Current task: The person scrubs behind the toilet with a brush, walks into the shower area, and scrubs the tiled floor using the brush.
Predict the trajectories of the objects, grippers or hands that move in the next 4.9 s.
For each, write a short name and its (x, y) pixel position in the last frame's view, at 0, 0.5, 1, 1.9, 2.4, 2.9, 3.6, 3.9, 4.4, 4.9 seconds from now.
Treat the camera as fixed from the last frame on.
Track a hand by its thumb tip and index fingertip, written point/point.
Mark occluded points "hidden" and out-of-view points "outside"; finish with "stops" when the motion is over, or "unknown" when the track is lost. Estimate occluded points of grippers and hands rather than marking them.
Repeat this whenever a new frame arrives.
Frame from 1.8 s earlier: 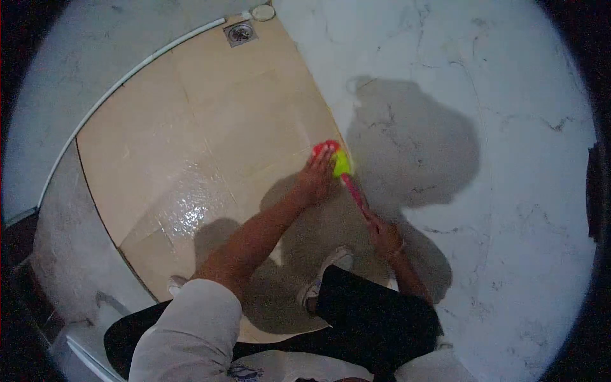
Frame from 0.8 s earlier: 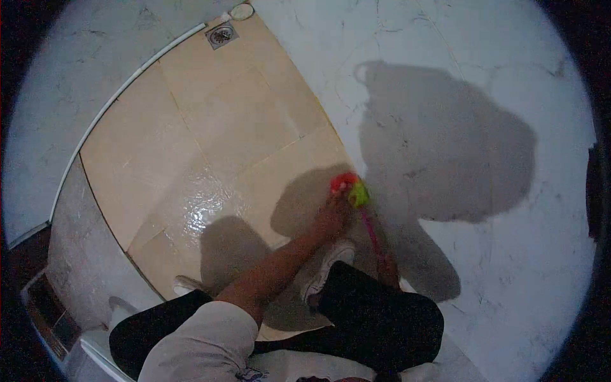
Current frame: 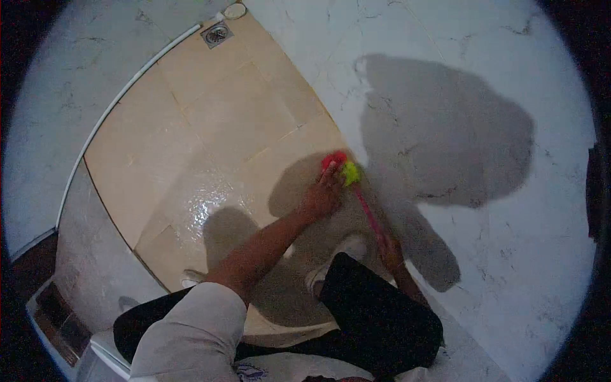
pink-handled scrub brush with red and yellow bristles: (356, 186) (313, 161) (312, 164) (353, 188) (358, 191) (341, 144) (341, 143) (362, 191) (329, 163) (337, 215)
left hand: (340, 196)/(343, 175) (302, 179)/(298, 151) (300, 185)/(297, 155) (338, 208)/(339, 182) (343, 210)/(348, 182) (331, 168)/(329, 144) (334, 173)/(331, 142) (350, 212)/(350, 183) (321, 188)/(314, 159) (328, 242)/(321, 207)
right hand: (378, 237)/(378, 238) (350, 207)/(351, 208) (346, 208)/(343, 207) (376, 235)/(370, 235) (373, 241)/(368, 238) (362, 200)/(358, 200) (373, 204)/(367, 197) (378, 229)/(373, 226) (361, 216)/(358, 223) (359, 256)/(357, 261)

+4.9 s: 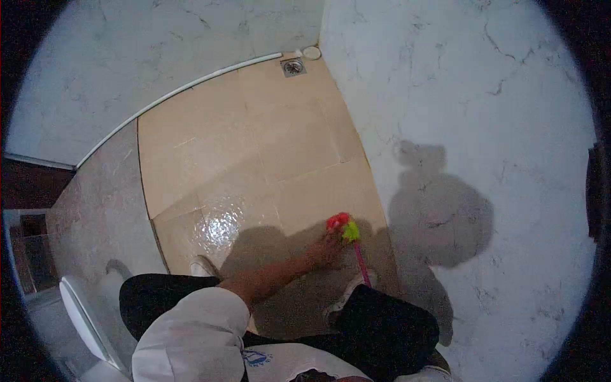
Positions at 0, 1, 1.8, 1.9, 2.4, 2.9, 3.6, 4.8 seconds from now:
pink-handled scrub brush with red and yellow bristles: (356, 243) (332, 188) (320, 191) (323, 196) (340, 232) (337, 240) (320, 224) (313, 222)
left hand: (343, 263)/(345, 231) (326, 215)/(322, 186) (317, 216)/(310, 189) (318, 222)/(313, 196) (331, 254)/(329, 227) (328, 262)/(326, 236) (314, 249)/(307, 222) (305, 254)/(300, 223)
right hand: (366, 283)/(363, 290) (356, 243)/(354, 252) (352, 244)/(352, 250) (354, 250)/(352, 256) (361, 276)/(360, 285) (359, 286)/(359, 292) (351, 276)/(351, 280) (346, 269)/(344, 272)

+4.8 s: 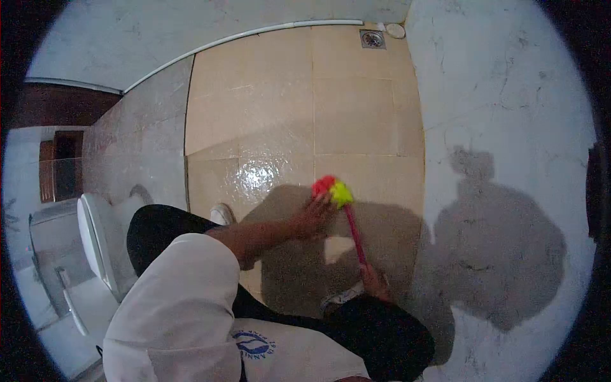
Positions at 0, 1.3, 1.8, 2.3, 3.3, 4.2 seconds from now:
pink-handled scrub brush with red and yellow bristles: (347, 207) (386, 244) (342, 179) (318, 172) (304, 233) (288, 191)
left hand: (328, 237)/(334, 204) (361, 268)/(380, 238) (328, 203)/(332, 175) (294, 199)/(305, 168) (275, 246)/(297, 221) (267, 218)/(278, 186)
right hand: (363, 266)/(360, 267) (386, 287)/(382, 289) (365, 240)/(368, 248) (324, 227)/(323, 238) (291, 273)/(291, 285) (286, 237)/(287, 249)

